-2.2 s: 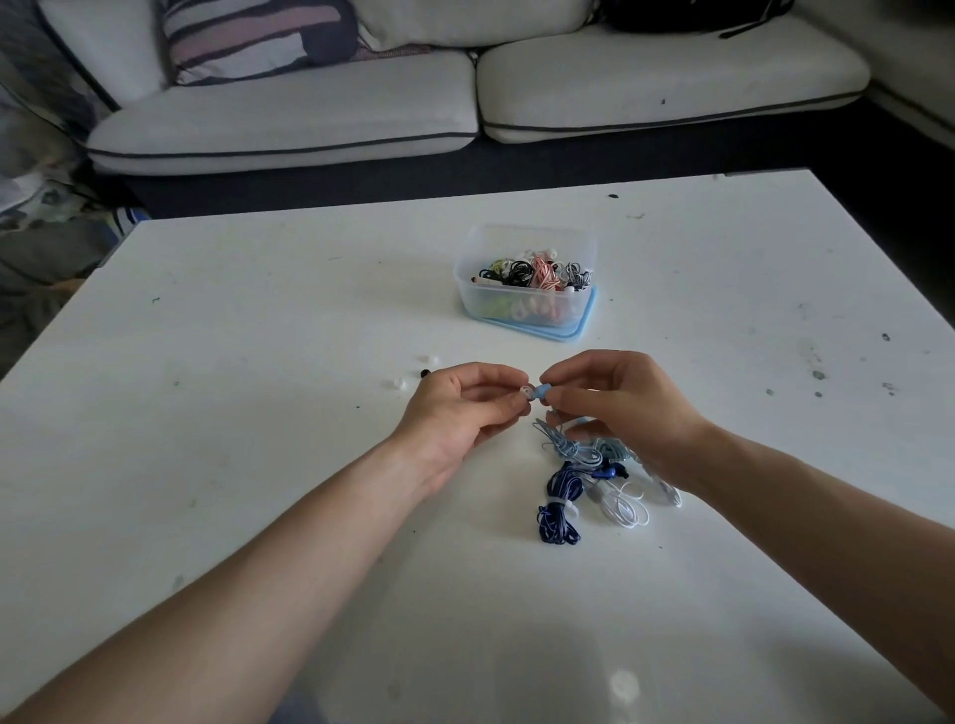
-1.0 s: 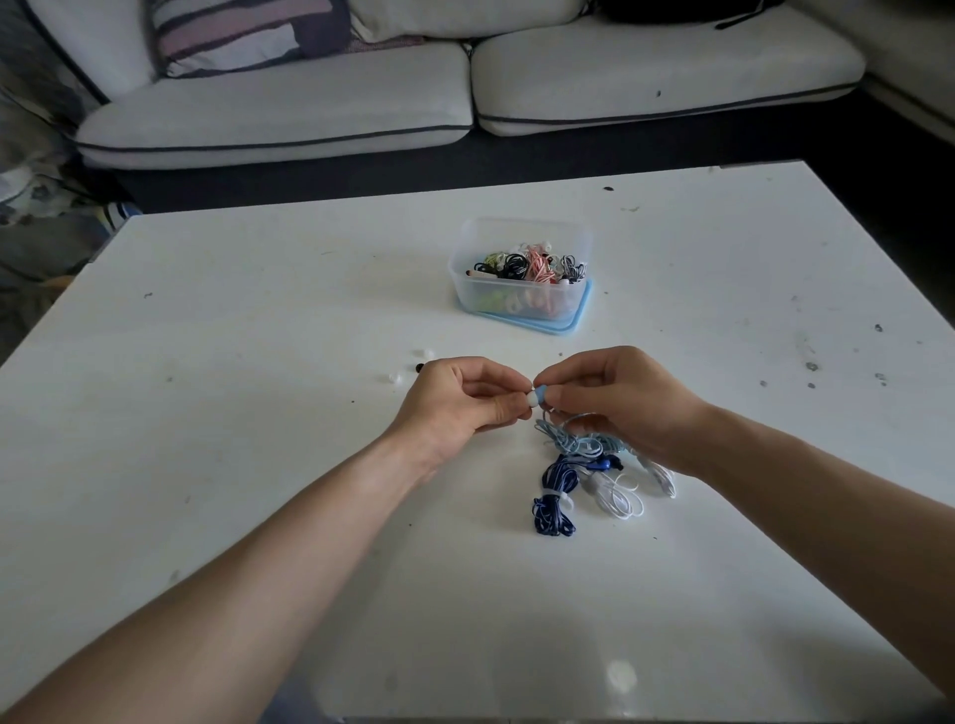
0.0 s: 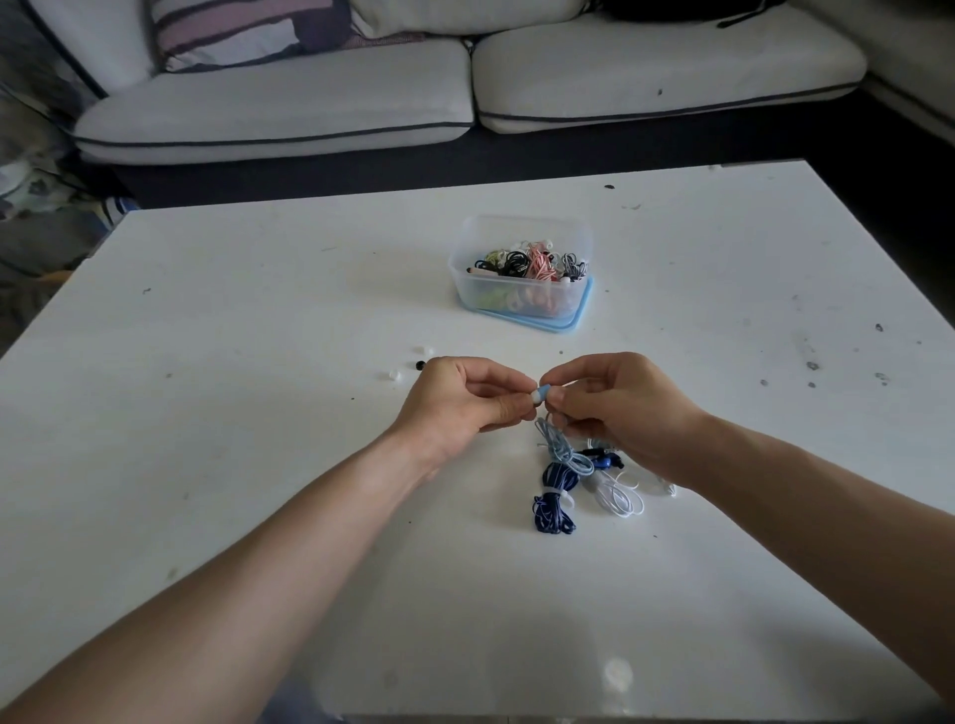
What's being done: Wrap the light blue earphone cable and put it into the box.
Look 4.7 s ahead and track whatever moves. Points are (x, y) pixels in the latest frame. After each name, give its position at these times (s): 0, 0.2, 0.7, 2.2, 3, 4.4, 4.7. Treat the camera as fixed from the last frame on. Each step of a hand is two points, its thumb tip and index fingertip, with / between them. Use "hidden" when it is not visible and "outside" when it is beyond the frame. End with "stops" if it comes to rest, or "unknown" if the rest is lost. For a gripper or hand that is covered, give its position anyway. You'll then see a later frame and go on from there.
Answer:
light blue earphones: (560, 442) (565, 450) (568, 437) (562, 437) (572, 432) (562, 425) (568, 422)
translucent white ear tip: (534, 396) (536, 402) (535, 391) (541, 381) (541, 386) (538, 372) (538, 376)
left hand: (535, 405)/(535, 390) (534, 414)/(534, 394) (533, 401)/(533, 383) (541, 388)/(541, 375) (545, 390)/(540, 378) (534, 377)/(534, 364) (537, 383)/(541, 371)
right hand: (546, 397)/(543, 392) (547, 404)/(540, 403) (544, 393)/(546, 387) (553, 387)/(546, 383) (550, 384)/(553, 376) (548, 377)/(548, 369) (550, 383)/(547, 370)

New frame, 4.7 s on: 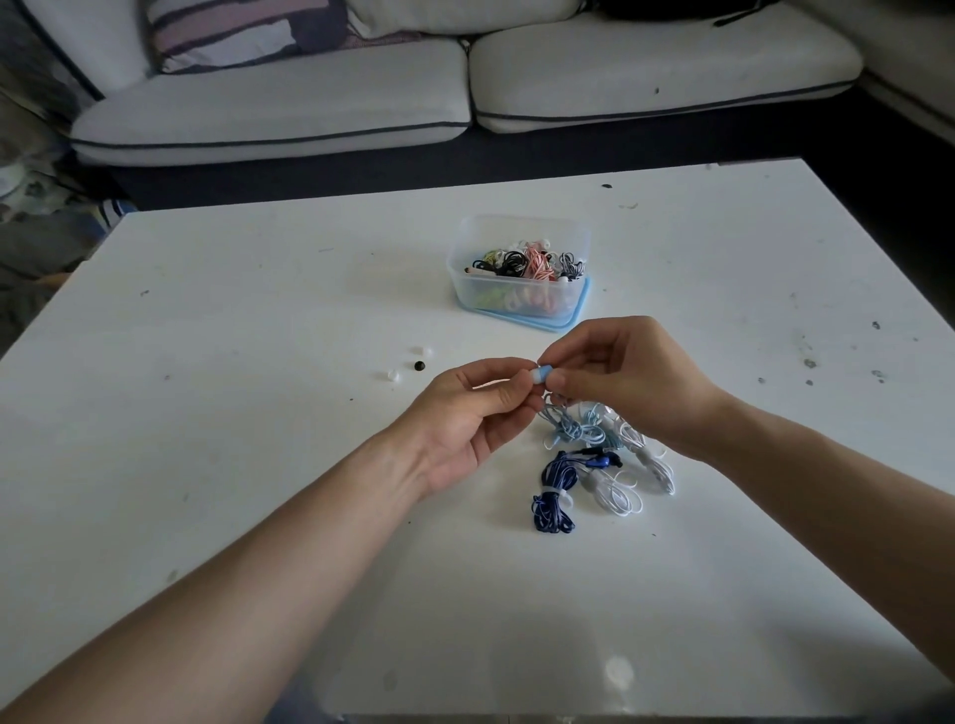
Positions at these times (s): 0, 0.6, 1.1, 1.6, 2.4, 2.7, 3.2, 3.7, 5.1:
light blue earphones: (566, 421) (562, 421) (560, 428) (557, 433) (542, 418) (546, 420) (553, 413) (559, 406) (567, 419)
translucent white ear tip: (536, 375) (535, 368) (539, 370) (541, 374) (551, 351) (545, 353) (535, 352) (536, 351) (540, 371)
left hand: (534, 382)/(539, 370) (531, 375)/(533, 361) (538, 374)/(536, 361) (543, 377)/(538, 365) (554, 365)/(546, 346) (547, 366)/(542, 350) (526, 355)/(526, 345) (531, 364)/(530, 338) (540, 379)/(535, 360)
right hand: (547, 382)/(545, 369) (543, 370)/(547, 361) (546, 374)/(550, 364) (546, 382)/(548, 372) (555, 366)/(535, 352) (553, 366)/(544, 355) (551, 359)/(557, 351) (553, 360)/(555, 348) (557, 377)/(548, 368)

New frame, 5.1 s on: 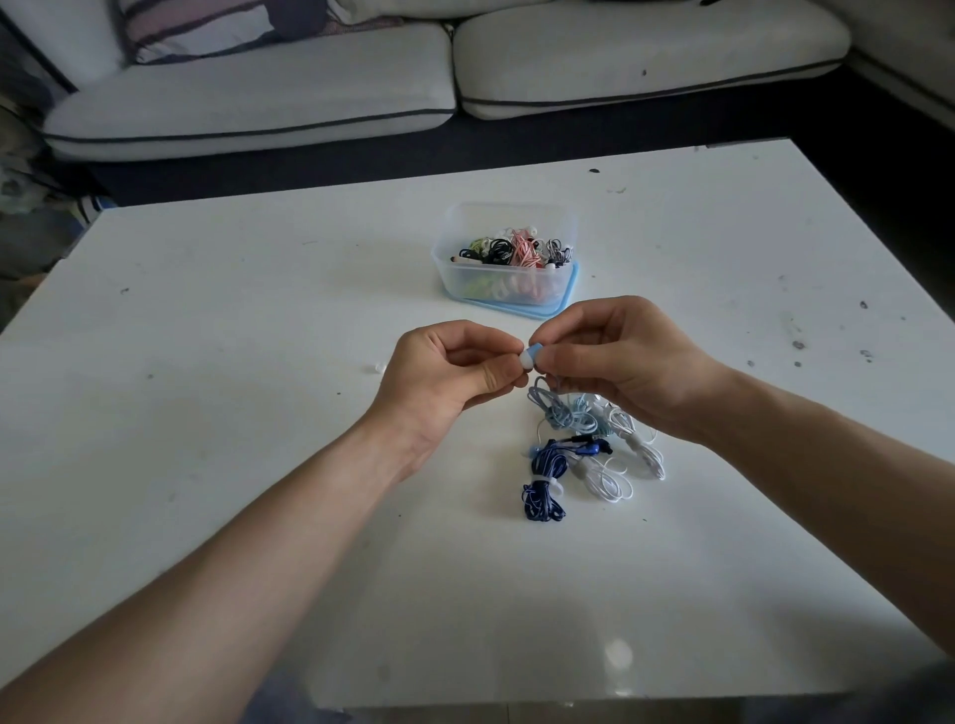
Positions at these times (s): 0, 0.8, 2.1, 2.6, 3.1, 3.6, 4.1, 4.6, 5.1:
light blue earphones: (554, 408) (543, 415) (540, 411) (537, 409) (541, 409) (538, 419) (524, 386) (502, 234) (463, 187)
left hand: (526, 367)/(520, 349) (530, 364)/(521, 350) (522, 355)/(522, 350) (531, 358)/(522, 338) (529, 362)/(521, 348) (522, 361)/(527, 347) (514, 349)/(516, 333) (479, 218)/(464, 209) (458, 178)/(443, 174)
right hand: (542, 365)/(534, 356) (529, 364)/(536, 355) (539, 360)/(534, 354) (540, 357)/(538, 349) (537, 362)/(535, 352) (525, 361)/(538, 354) (496, 411)/(505, 386) (495, 238)/(515, 260) (455, 189)/(474, 205)

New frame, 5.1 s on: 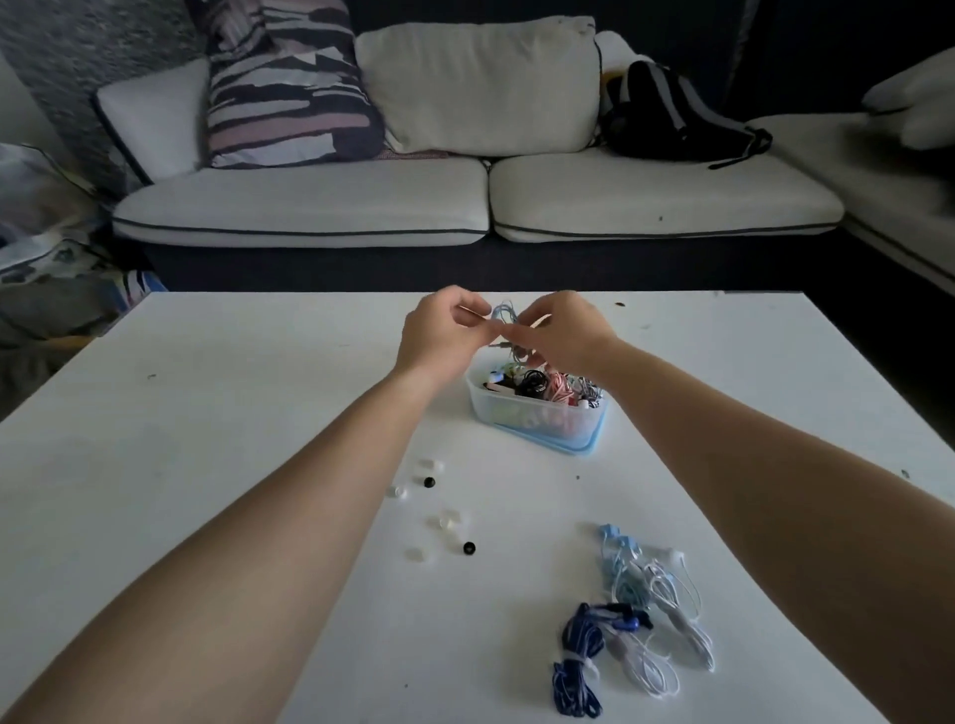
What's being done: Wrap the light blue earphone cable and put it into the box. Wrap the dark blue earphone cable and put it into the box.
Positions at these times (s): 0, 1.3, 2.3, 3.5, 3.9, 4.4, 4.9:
light blue earphones: (509, 328) (517, 388) stops
dark blue earphones: (580, 657) (584, 646) (579, 586) (588, 622) (591, 619) (589, 587) (594, 556)
left hand: (503, 319)/(489, 312) (598, 701)/(570, 635) (621, 607)/(580, 544) (583, 610)/(575, 591) (559, 562)/(567, 572) (472, 550)/(480, 546) (478, 540)/(479, 538)
right hand: (499, 327)/(515, 342) (596, 648)/(570, 601) (586, 547)/(582, 541) (603, 641)/(569, 604) (564, 584)/(567, 576) (595, 504)/(571, 494) (609, 487)/(594, 483)

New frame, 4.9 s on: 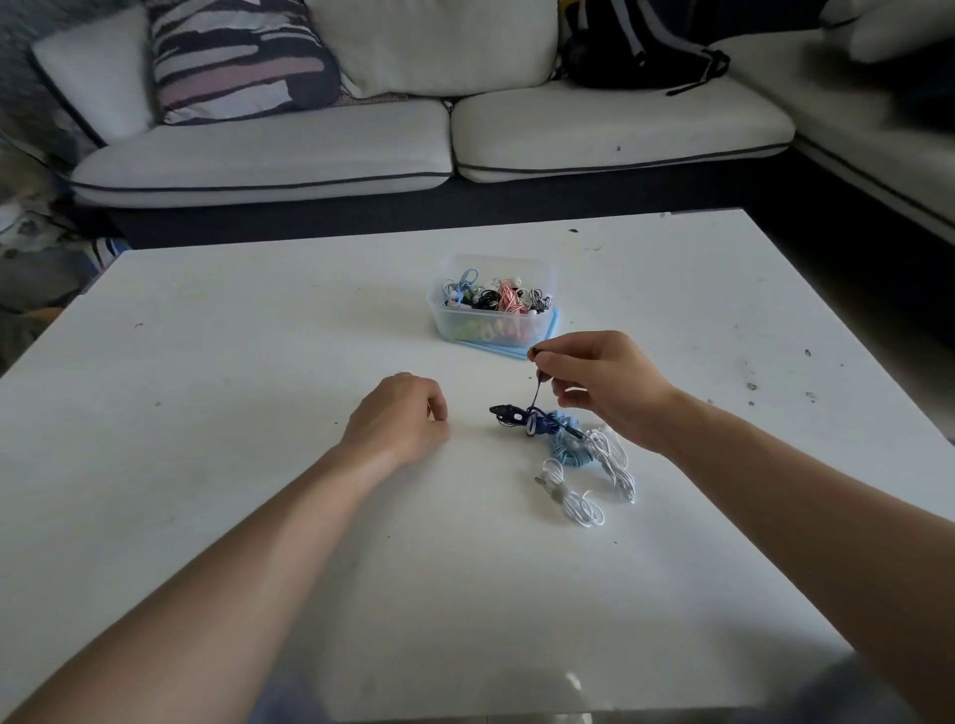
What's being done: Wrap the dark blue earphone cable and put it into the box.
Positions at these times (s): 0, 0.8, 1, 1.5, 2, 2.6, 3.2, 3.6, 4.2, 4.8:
dark blue earphones: (531, 419) (514, 444) (514, 437) (517, 445) (523, 450) (525, 450) (529, 449) (527, 454) (524, 455) (523, 448)
black ear tip: hidden (490, 375) (492, 378) (497, 382) (500, 381) (502, 380) (510, 383) (508, 389) (508, 390) (506, 375)
left hand: (442, 426)/(443, 423) (485, 392)/(499, 364) (483, 392)/(497, 369) (489, 394)/(500, 371) (494, 392)/(499, 374) (497, 392)/(503, 372) (504, 394)/(510, 377) (504, 401)/(504, 383) (499, 396)/(504, 382) (498, 378)/(520, 361)
right hand: (541, 363)/(530, 363) (515, 383)/(515, 377) (516, 383)/(514, 377) (517, 387)/(515, 379) (521, 387)/(509, 380) (522, 385)/(515, 377) (529, 388)/(520, 379) (526, 393)/(517, 384) (527, 396)/(518, 386) (522, 383)/(520, 377)

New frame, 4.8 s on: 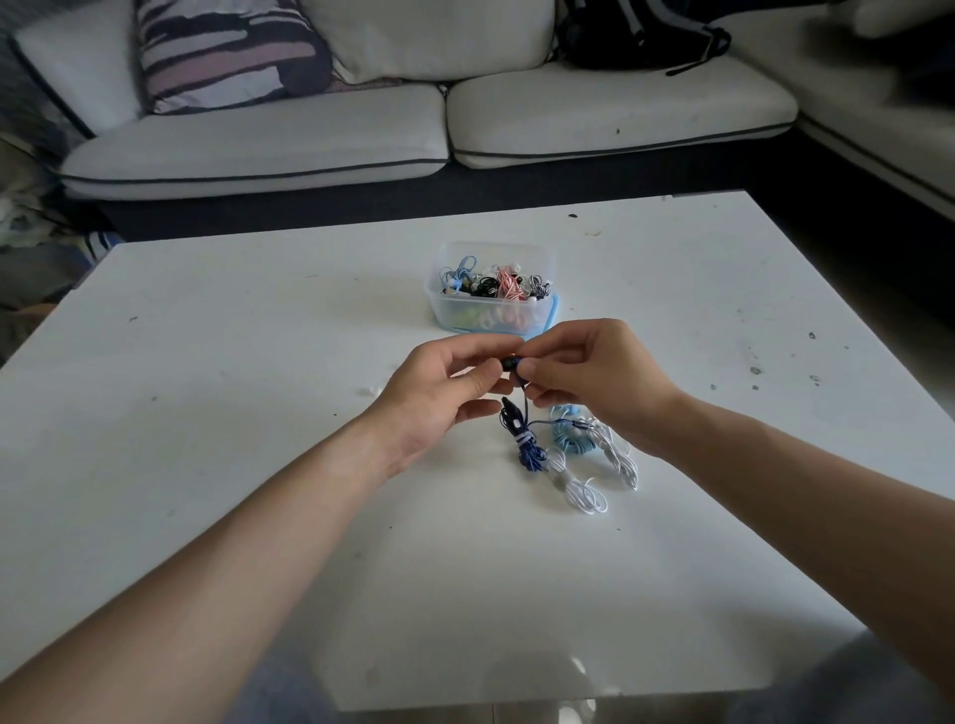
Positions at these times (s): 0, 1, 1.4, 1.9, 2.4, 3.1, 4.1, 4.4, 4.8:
dark blue earphones: (524, 436) (517, 433) (504, 435) (511, 437) (508, 441) (510, 439) (511, 435) stops
black ear tip: (506, 363) hidden hidden (486, 458) stops
black ear tip: hidden hidden (399, 380) (399, 380) (399, 380) hidden (490, 370) stops
left hand: (498, 365)/(520, 348) (471, 374)/(488, 371) (471, 400)/(477, 396) (463, 458)/(481, 439) (368, 377)/(395, 378) (441, 378)/(451, 368) (486, 385)/(487, 361) (488, 385)/(496, 365) (487, 378)/(495, 360)
right hand: (522, 370)/(520, 365) (542, 433)/(535, 418) (533, 445)/(515, 442) (507, 385)/(516, 402) (517, 385)/(502, 397) (518, 387)/(510, 391) (511, 379)/(505, 370) (517, 375)/(508, 366) (519, 370)/(508, 361)

